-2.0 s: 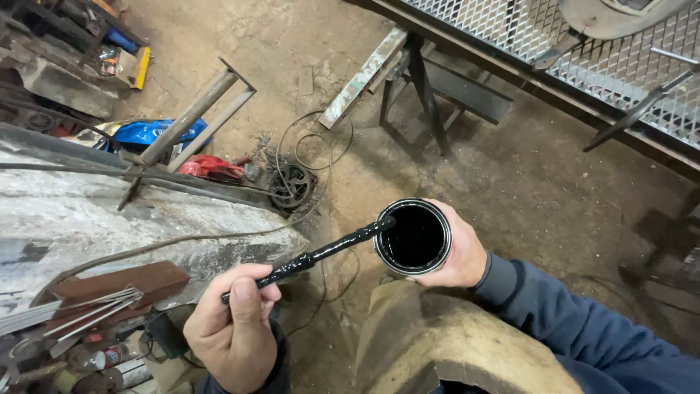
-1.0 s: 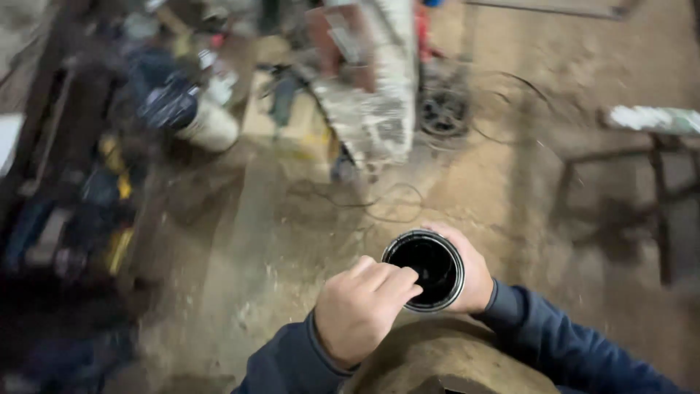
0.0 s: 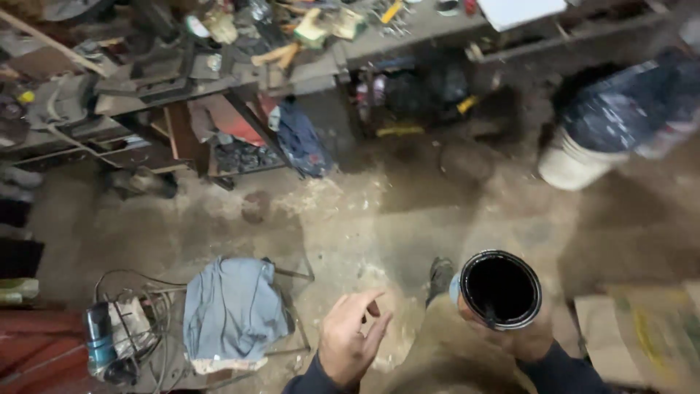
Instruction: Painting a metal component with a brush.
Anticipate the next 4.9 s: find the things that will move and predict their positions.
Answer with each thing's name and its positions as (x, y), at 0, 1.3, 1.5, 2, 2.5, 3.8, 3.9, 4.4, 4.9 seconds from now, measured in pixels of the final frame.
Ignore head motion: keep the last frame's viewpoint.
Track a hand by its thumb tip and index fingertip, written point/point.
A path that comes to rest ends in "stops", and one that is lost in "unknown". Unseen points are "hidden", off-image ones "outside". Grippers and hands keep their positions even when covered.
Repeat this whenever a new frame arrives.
open can of black paint: (498, 290) (388, 45) (379, 25) (377, 18) (376, 22) (379, 32) (378, 35) (365, 25) (362, 32)
paint-coated stirring stick: (489, 310) (376, 61) (368, 41) (367, 36) (368, 39) (366, 48) (365, 49) (351, 35) (344, 41)
dirty plastic bottle: hidden (264, 6) (261, 1) (259, 2) outside (271, 19) (268, 4) outside outside
small dark bottle cap: hidden hidden outside outside hidden (278, 31) stops
left hand: (387, 315)/(381, 291) (258, 4)/(260, 4) (264, 3)/(258, 8) (262, 9)/(248, 11) (266, 19)/(253, 1) (289, 39)/(263, 26) (286, 29)/(258, 11) (307, 16)/outside (306, 3)/outside
right hand: (522, 287)/(473, 285) (364, 73)/(376, 46) (358, 54)/(370, 22) (358, 47)/(368, 14) (359, 53)/(366, 19) (359, 55)/(393, 15) (360, 60)/(390, 14) (354, 44)/(382, 0) (353, 55)/(377, 9)

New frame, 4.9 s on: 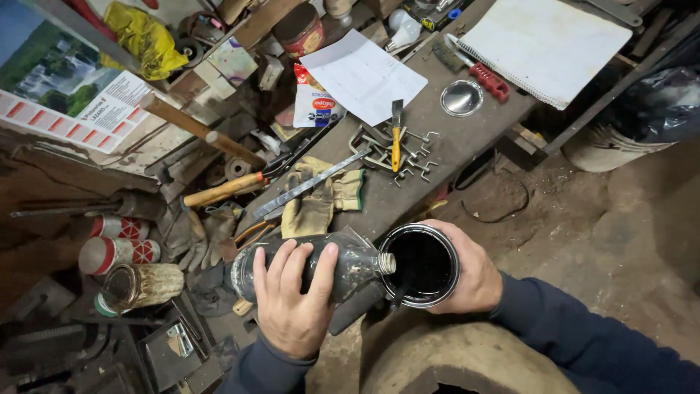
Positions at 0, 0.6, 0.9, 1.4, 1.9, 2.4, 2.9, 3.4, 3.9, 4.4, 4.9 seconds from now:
open can of black paint: (418, 266) (415, 270) (404, 276) (424, 248) (421, 248) (413, 256) (456, 278) (550, 332) outside outside outside
paint-coated stirring stick: (400, 293) (397, 298) (393, 304) (413, 277) (408, 275) (398, 279) (465, 298) (564, 326) hidden hidden hidden
dirty plastic bottle: (312, 268) (313, 272) (315, 281) (206, 268) (236, 257) (227, 233) (227, 233) hidden hidden hidden hidden
left hand: (323, 281)/(331, 247) (322, 287)/(331, 249) (334, 295)/(291, 250) (234, 261)/(185, 265) (261, 248)/(218, 252) (338, 299)/(308, 259) (440, 281)/(428, 275) (540, 323)/(540, 311) outside outside outside
right hand: (422, 303)/(424, 223) (423, 307)/(417, 228) (410, 314)/(402, 234) (422, 293)/(422, 214) (418, 292)/(415, 222) (412, 291)/(416, 217) (439, 304)/(473, 234) (510, 339)/(606, 307) outside outside outside

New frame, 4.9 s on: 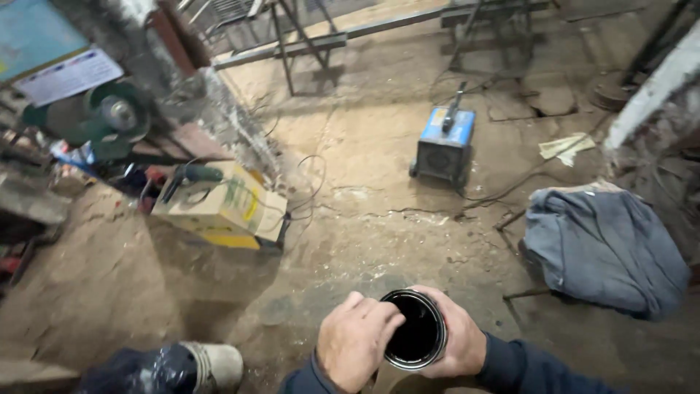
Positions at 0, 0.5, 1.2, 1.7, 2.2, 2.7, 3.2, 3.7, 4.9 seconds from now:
open can of black paint: (413, 329) (448, 331) (436, 322) (432, 320) (429, 323) (428, 325) (426, 328) (425, 324) (424, 319)
left hand: (399, 321)/(393, 313) (447, 347)/(438, 338) (435, 349)/(430, 340) (419, 315)/(405, 314) (442, 361)/(437, 347) (417, 315)/(409, 306) (431, 357)/(427, 346) (422, 326)/(418, 317) (419, 336)/(407, 331)
right hand: (419, 367)/(414, 291) (438, 368)/(451, 291) (429, 349)/(438, 286) (425, 367)/(436, 282) (422, 361)/(432, 289) (421, 369)/(433, 284) (421, 372)/(428, 290) (423, 364)/(432, 282) (423, 361)/(429, 280)

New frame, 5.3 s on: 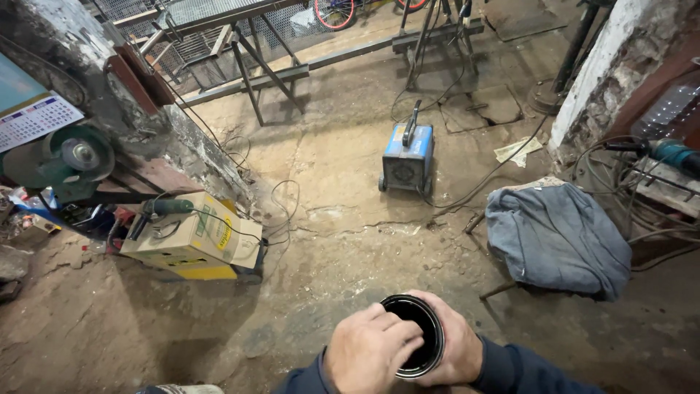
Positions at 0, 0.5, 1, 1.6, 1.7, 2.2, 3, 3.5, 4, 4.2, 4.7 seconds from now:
open can of black paint: (413, 334) (411, 331) (410, 334) (412, 337) (410, 335) (412, 333) (411, 338) (407, 340) (404, 337) (404, 341) (402, 345)
left hand: (416, 345)/(414, 333) (397, 325)/(386, 325) (419, 364)/(411, 354) (405, 340)/(391, 342) (419, 364)/(413, 354) (395, 321)/(383, 324) (411, 348)/(408, 340) (406, 353)/(399, 347) (397, 327)/(386, 329) (412, 354)/(411, 344) (402, 342)/(389, 344)

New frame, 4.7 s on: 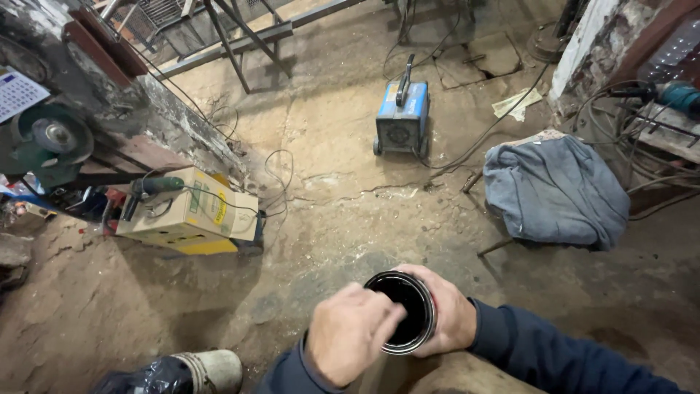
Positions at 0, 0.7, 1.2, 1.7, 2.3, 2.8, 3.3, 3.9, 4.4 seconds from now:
left hand: (398, 313)/(385, 316) (413, 336)/(409, 327) (392, 302)/(380, 306) (393, 309)/(395, 304) (398, 319)/(398, 314) (400, 327)/(386, 328) (393, 306)/(393, 300) (400, 318)/(399, 312) (399, 328)/(393, 324)

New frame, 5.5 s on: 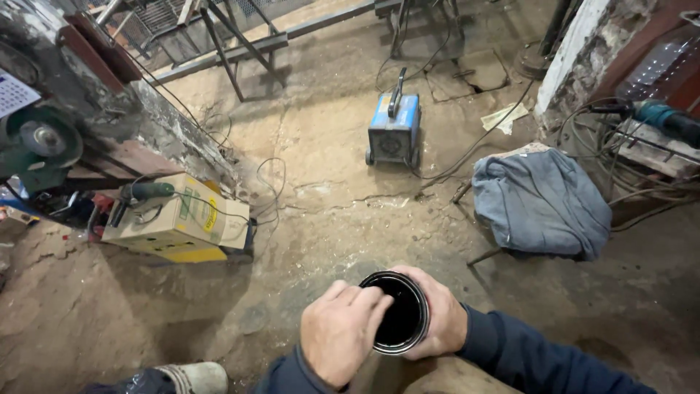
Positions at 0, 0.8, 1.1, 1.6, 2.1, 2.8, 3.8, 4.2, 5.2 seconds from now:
left hand: (385, 303)/(379, 300) (403, 332)/(401, 321) (404, 338)/(401, 328) (382, 308)/(372, 311) (387, 311)/(387, 305) (378, 306)/(368, 312) (393, 330)/(384, 329) (398, 329)/(394, 322) (385, 312)/(384, 304)

